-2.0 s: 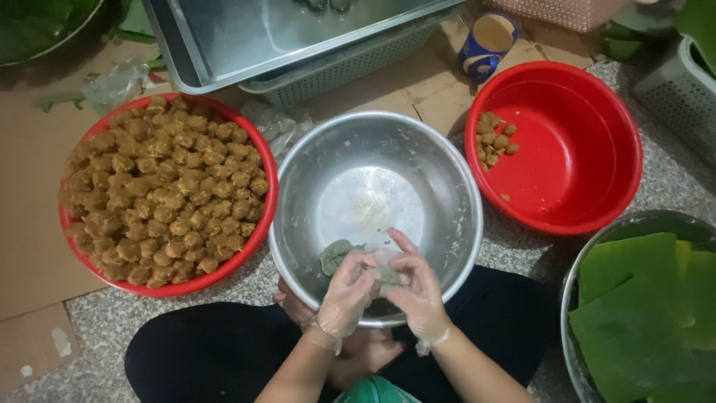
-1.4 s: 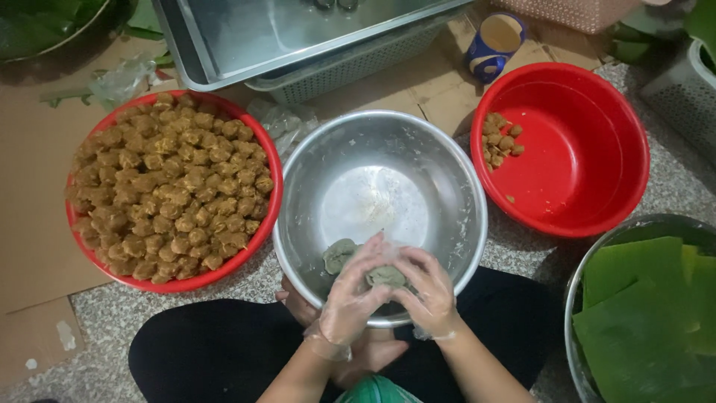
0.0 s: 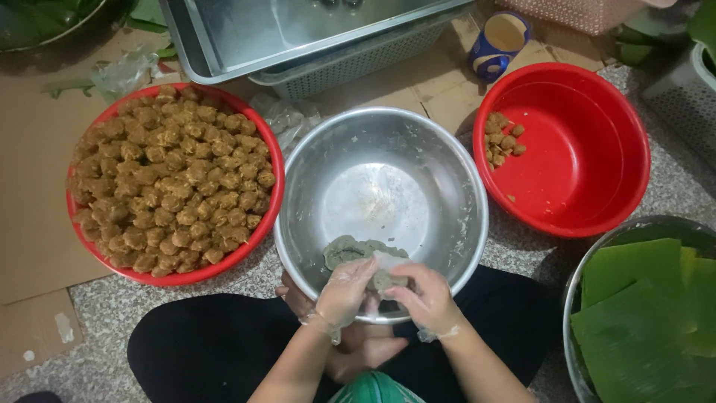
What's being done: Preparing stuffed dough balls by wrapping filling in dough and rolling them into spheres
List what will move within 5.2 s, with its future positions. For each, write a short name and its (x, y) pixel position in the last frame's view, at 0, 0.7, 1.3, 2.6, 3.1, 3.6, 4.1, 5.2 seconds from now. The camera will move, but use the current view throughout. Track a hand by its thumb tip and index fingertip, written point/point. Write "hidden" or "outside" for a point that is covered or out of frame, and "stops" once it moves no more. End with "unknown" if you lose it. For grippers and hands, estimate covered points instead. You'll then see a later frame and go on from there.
grey-green dough ball: (384, 281) (382, 270) (372, 276) (373, 269) (369, 267) (373, 275) (363, 263) hidden
left hand: (374, 264)/(386, 274) (379, 270)/(383, 252) (371, 249)/(375, 251) (369, 250)/(380, 246) (350, 254)/(368, 263) (352, 257)/(377, 267) (350, 246)/(368, 250) (339, 280)/(326, 239)
right hand: (389, 294)/(392, 272) (401, 274)/(406, 271) (359, 286)/(371, 250) (398, 263)/(407, 254) (368, 297)/(364, 273) (370, 295)/(364, 265) (370, 292)/(378, 245) (356, 246)/(370, 204)

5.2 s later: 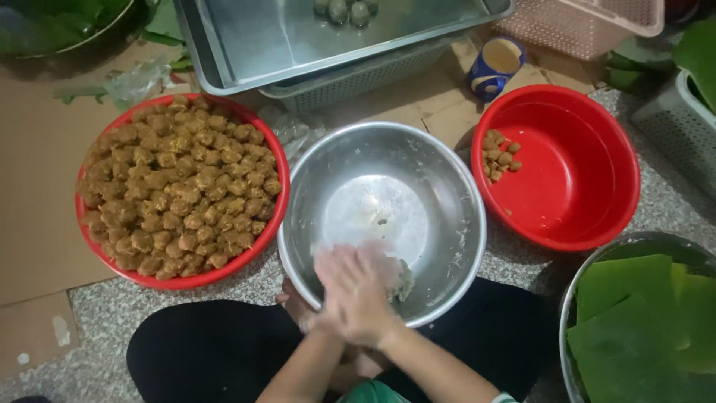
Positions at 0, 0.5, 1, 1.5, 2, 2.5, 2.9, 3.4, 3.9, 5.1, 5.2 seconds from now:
grey-green dough ball: hidden hidden hidden (385, 251) (390, 262) (413, 222) (410, 52) (377, 11) hidden hidden hidden
large grey-green dough lump: (398, 280) (398, 280) (398, 280) (398, 280) (398, 280) (398, 280) (398, 280) (398, 280) (398, 280) (364, 274) (365, 274)
left hand: (343, 284)/(332, 244) (365, 256)/(383, 244) (343, 267)/(362, 248) (371, 252)/(380, 239) (377, 250)/(389, 261) (355, 242)/(368, 246) (353, 239)/(365, 244) (348, 239)/(359, 243) (372, 365)/(380, 338) (344, 259)/(348, 255) (342, 254)/(345, 253)
right hand: (360, 251)/(374, 212) (351, 250)/(371, 209) (310, 307)/(315, 246) (378, 269)/(385, 237) (398, 255)/(382, 247) (433, 207)/(417, 214) (430, 21)/(412, 34) (421, 47)/(421, 47) (376, 215)/(387, 220) (359, 252)/(372, 258) (366, 245)/(375, 255)

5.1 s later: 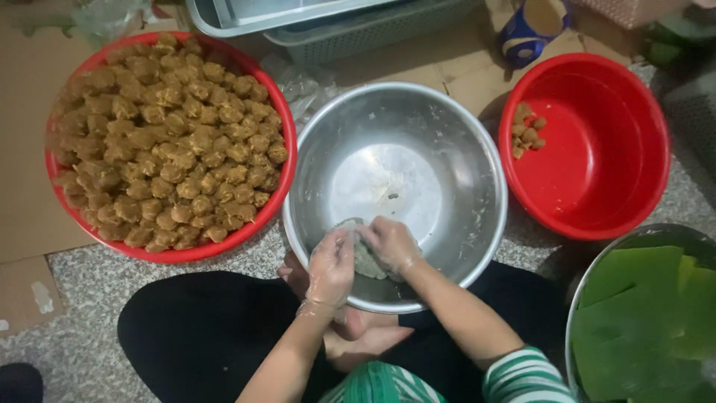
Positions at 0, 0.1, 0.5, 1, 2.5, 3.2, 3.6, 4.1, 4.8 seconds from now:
grey-green dough piece: hidden hidden (358, 267) (365, 261) hidden hidden (365, 245) (366, 245) (355, 244)
large grey-green dough lump: (367, 254) (369, 255) (396, 254) stops
left hand: (349, 240)/(352, 235) (348, 234)/(349, 232) (355, 233)/(370, 246) (351, 237)/(368, 236) (367, 255)/(383, 258) (379, 253)/(375, 233) (337, 235)/(375, 218) (336, 240)/(371, 219) (350, 244)/(358, 228)
right hand: (360, 230)/(374, 236) (370, 223)/(377, 234) (351, 291)/(350, 244) (372, 254)/(373, 257) (366, 232)/(389, 191) (374, 240)/(361, 237) (363, 242)/(360, 237) (362, 245)/(362, 224) (481, 201)/(484, 185)

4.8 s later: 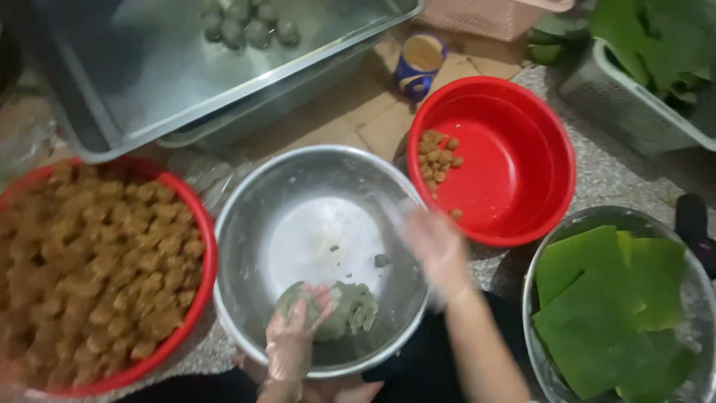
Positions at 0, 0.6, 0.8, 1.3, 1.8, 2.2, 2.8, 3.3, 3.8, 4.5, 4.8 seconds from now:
grey-green dough piece: (304, 305) (331, 296) (328, 289) (332, 301) (340, 310) (330, 309) (332, 315) (337, 304) (336, 304) (332, 313) (336, 315)
brown filling ball: hidden (455, 173) (461, 169) (336, 294) (339, 307) (333, 304) hidden hidden hidden hidden hidden
left hand: (298, 308)/(305, 287) (329, 301)/(328, 285) (327, 292)/(337, 293) (324, 300)/(340, 286) (345, 324)/(336, 280) (335, 333)/(341, 279) (329, 318)/(333, 292) (332, 310)/(332, 292) (324, 310)/(328, 289) (331, 319)/(327, 297) (321, 313)/(333, 298)
right hand: (411, 235)/(414, 216) (448, 188)/(450, 181) (458, 175)/(460, 169) (345, 306)/(335, 284) (351, 316)/(333, 299) (342, 305)/(327, 286) (328, 324)/(328, 299) (336, 324)/(330, 313) (344, 333)/(341, 285) (348, 322)/(354, 317) (347, 319)/(339, 308)

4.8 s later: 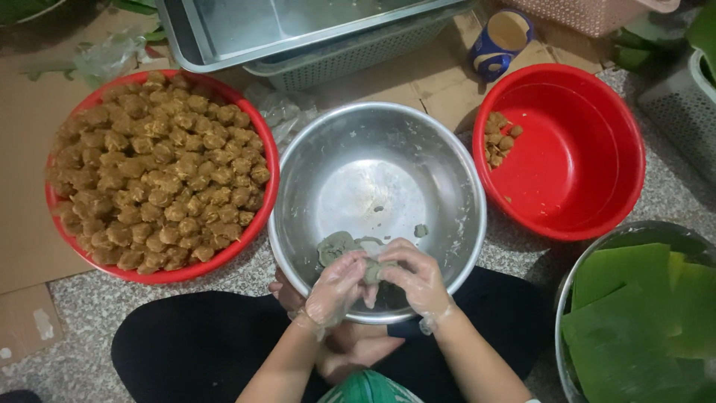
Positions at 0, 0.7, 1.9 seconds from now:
right hand: (384, 275)/(378, 263) (364, 287)/(373, 232) (385, 279)/(387, 263)

